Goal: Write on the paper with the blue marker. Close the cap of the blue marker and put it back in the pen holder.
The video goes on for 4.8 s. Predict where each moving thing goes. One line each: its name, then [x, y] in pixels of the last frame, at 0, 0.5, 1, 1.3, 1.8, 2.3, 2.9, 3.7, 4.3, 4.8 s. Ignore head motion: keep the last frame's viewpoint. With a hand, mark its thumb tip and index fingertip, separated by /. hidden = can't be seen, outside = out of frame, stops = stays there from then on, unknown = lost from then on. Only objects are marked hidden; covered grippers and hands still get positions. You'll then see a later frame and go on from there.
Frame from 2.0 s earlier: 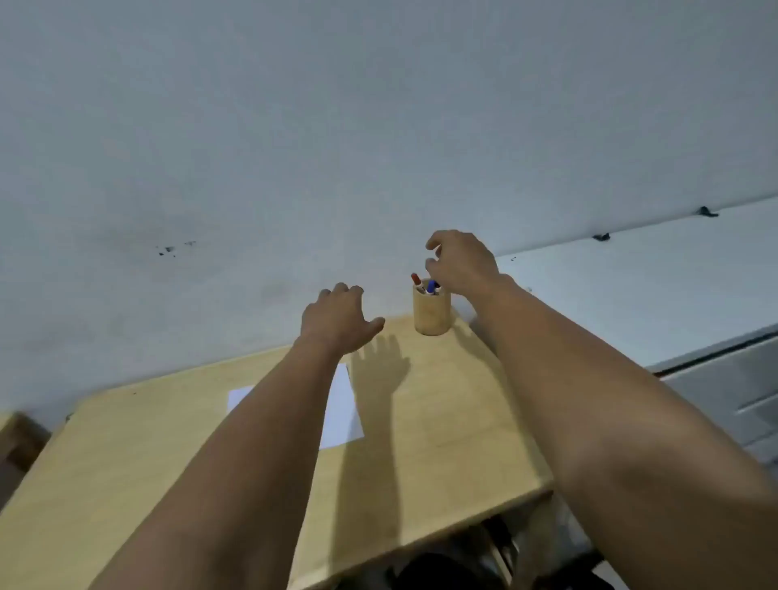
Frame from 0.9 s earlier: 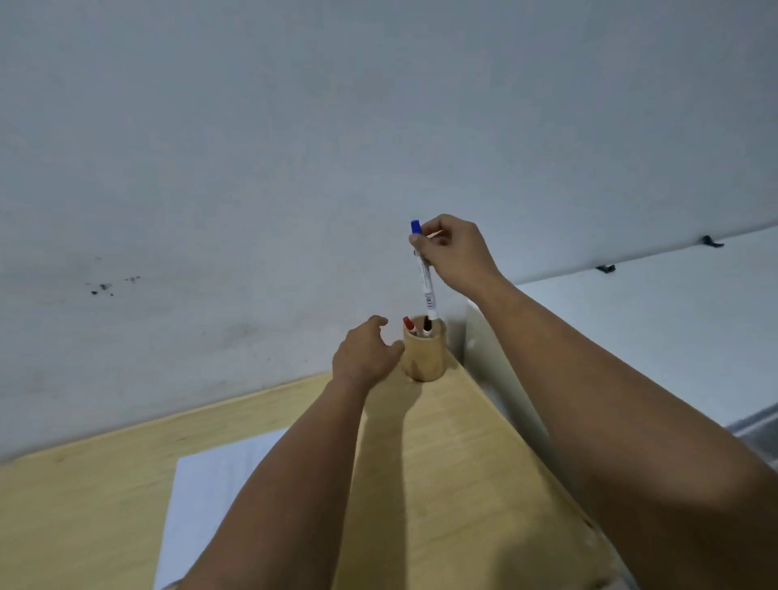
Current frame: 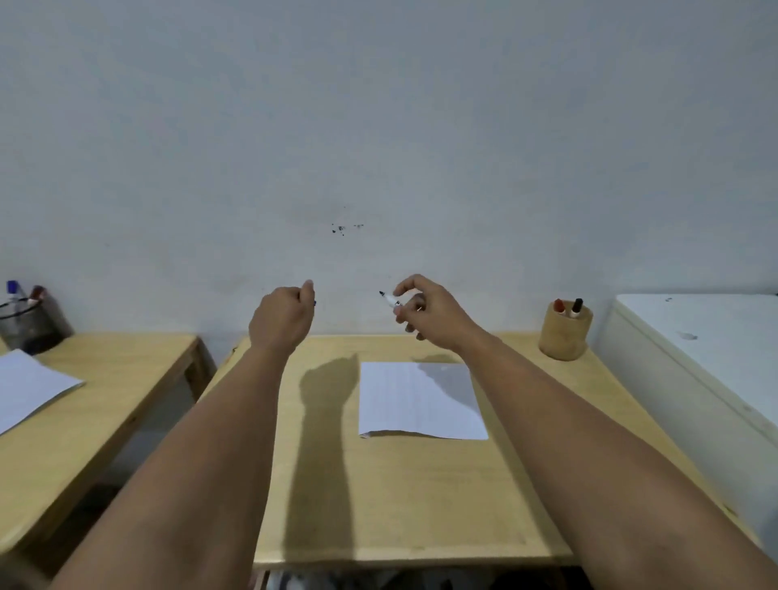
blue marker: [400, 308] [428, 301] [421, 332] [398, 340] [388, 355] [382, 354] [389, 339] [404, 351] [465, 335] [601, 270]
blue marker cap: [314, 303] [330, 373] [328, 375] [328, 375] [328, 375] [328, 375] [328, 378] [376, 326] [447, 322] [602, 243]
left hand: [304, 281]/[303, 318] [337, 369]/[320, 377] [375, 421]/[373, 392] [374, 422]/[371, 391] [364, 415]/[348, 384] [363, 416]/[344, 387] [333, 378]/[331, 365] [371, 316]/[376, 319] [449, 314]/[456, 322] [555, 324]/[526, 295]
right hand: [399, 310]/[395, 304] [405, 304]/[404, 299] [402, 323]/[395, 329] [372, 331]/[372, 345] [368, 355]/[371, 369] [360, 356]/[364, 369] [356, 333]/[372, 349] [402, 353]/[400, 340] [456, 335]/[454, 326] [602, 258]/[606, 252]

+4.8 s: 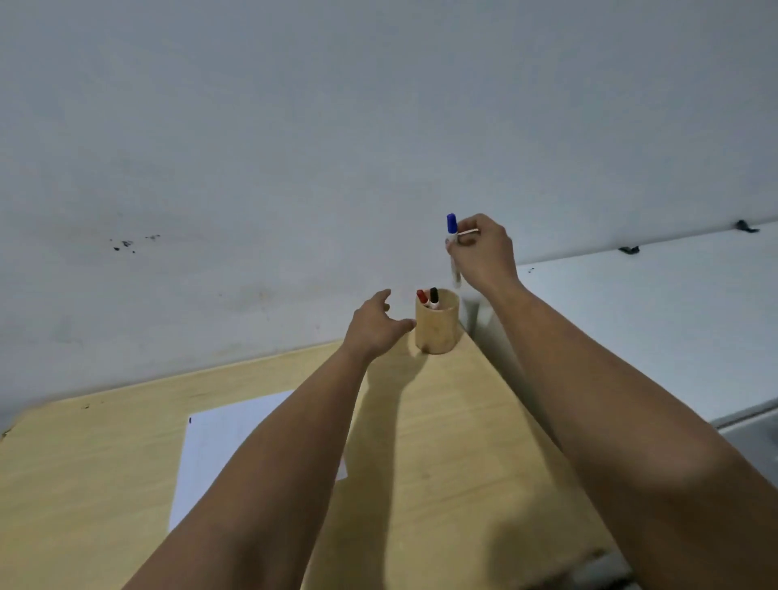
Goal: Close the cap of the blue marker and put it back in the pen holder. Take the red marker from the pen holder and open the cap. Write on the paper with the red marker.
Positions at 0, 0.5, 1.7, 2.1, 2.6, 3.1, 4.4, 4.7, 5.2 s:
blue marker: [455, 253] [434, 291] [422, 295] stops
blue marker cap: [452, 223] [432, 283] [418, 287] stops
red marker: [425, 302] hidden [314, 354] [181, 387] [266, 328] [229, 377] [226, 393] [219, 374] [203, 412]
red marker cap: [422, 296] hidden [261, 330] [98, 399] [108, 430] [116, 455] hidden [127, 445] [143, 403]
left hand: [417, 322]/[387, 291] [450, 329]/[425, 307] [242, 294]/[256, 354] [96, 360]/[90, 421] [152, 430]/[123, 439] [193, 493]/[199, 454] [165, 472]/[144, 451] [130, 448]/[135, 438] [133, 396]/[147, 395]
right hand: [454, 240]/[456, 232] [418, 288]/[420, 282] [276, 347]/[273, 343] [169, 396]/[174, 390] [240, 354]/[231, 334] [192, 372]/[200, 397] [190, 390]/[196, 408] [189, 387]/[191, 375] [208, 422]/[203, 400]

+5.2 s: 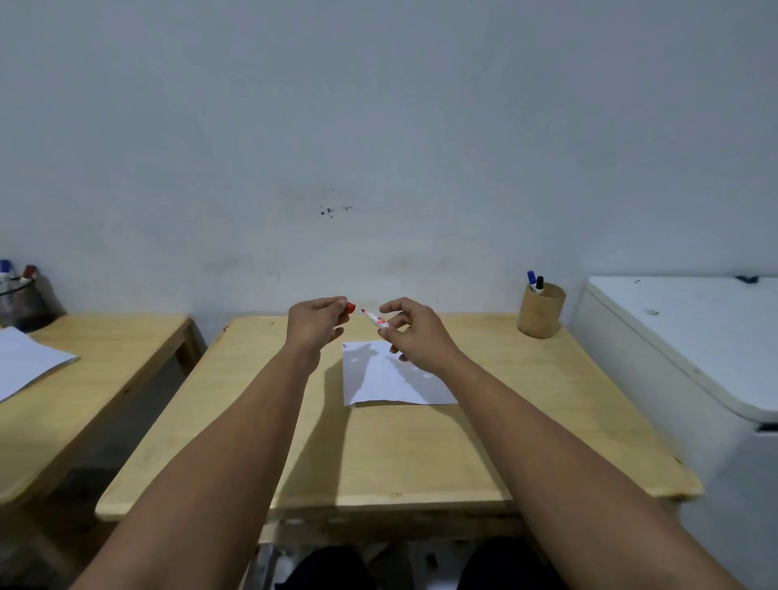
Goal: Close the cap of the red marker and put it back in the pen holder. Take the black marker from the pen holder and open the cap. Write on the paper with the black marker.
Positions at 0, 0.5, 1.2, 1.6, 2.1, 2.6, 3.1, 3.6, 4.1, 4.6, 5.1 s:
red marker: [382, 324] [421, 316] [556, 245] [548, 276] [537, 280] stops
red marker cap: [349, 308] [401, 306] [544, 227] [550, 254] [535, 272] stops
black marker: [539, 290] [539, 290] [539, 290] [539, 290] [538, 289] [553, 251] [420, 268] [373, 302] [405, 282] [386, 303] [375, 330]
black marker cap: [540, 282] [540, 282] [540, 282] [540, 282] [536, 282] [551, 214] [397, 254] [321, 293] [316, 345] stops
left hand: [343, 302]/[350, 304] [393, 301]/[402, 304] [523, 264]/[513, 243] [553, 316]/[529, 284] [550, 323]/[536, 298] [522, 282]/[508, 274] [388, 222]/[393, 271] [313, 282]/[314, 305] [326, 341]/[308, 347] [360, 387]/[345, 376] [358, 388]/[339, 368]
right hand: [385, 330]/[382, 316] [424, 323]/[416, 312] [559, 246]/[550, 236] [549, 266]/[551, 261] [535, 287]/[540, 287] [549, 225]/[551, 231] [412, 270]/[404, 265] [376, 306]/[367, 299] [398, 302]/[391, 288] [364, 289]/[361, 308] [352, 325]/[359, 342]

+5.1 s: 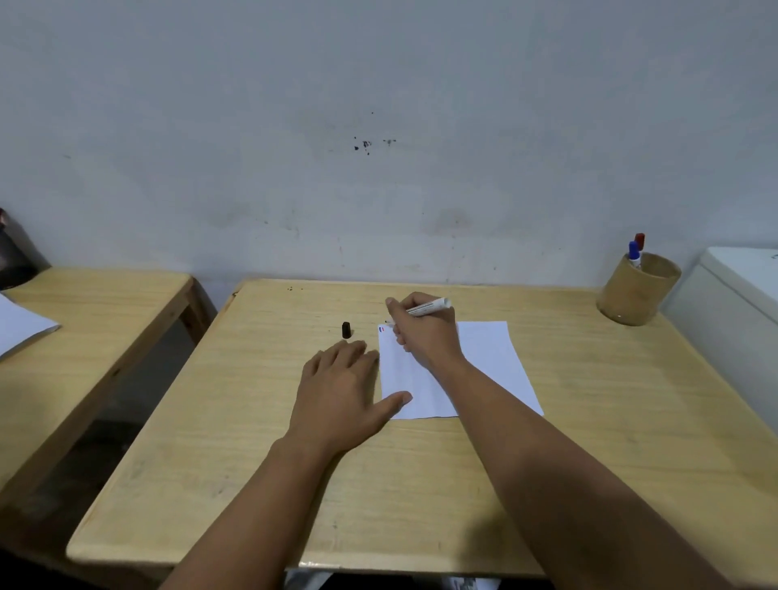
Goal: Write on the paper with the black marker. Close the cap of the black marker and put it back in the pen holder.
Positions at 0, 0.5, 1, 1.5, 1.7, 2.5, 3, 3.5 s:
black marker: [422, 310] [420, 311] [422, 310] [432, 300] [496, 283] [564, 286] [659, 281] [705, 231]
black marker cap: [346, 330] [346, 330] [346, 330] [361, 311] [399, 269] [539, 257] [642, 257] [734, 188]
left hand: [403, 392]/[376, 359] [401, 393]/[360, 347] [376, 350]/[344, 321] [356, 312]/[360, 302] [394, 262]/[400, 256] [524, 246]/[534, 240] [636, 257]/[626, 246] [670, 296]/[616, 247]
right hand: [392, 303]/[400, 325] [392, 314]/[398, 331] [386, 305]/[398, 325] [458, 293]/[434, 274] [485, 274]/[474, 271] [558, 296]/[561, 280] [644, 283]/[651, 267] [709, 214]/[719, 210]

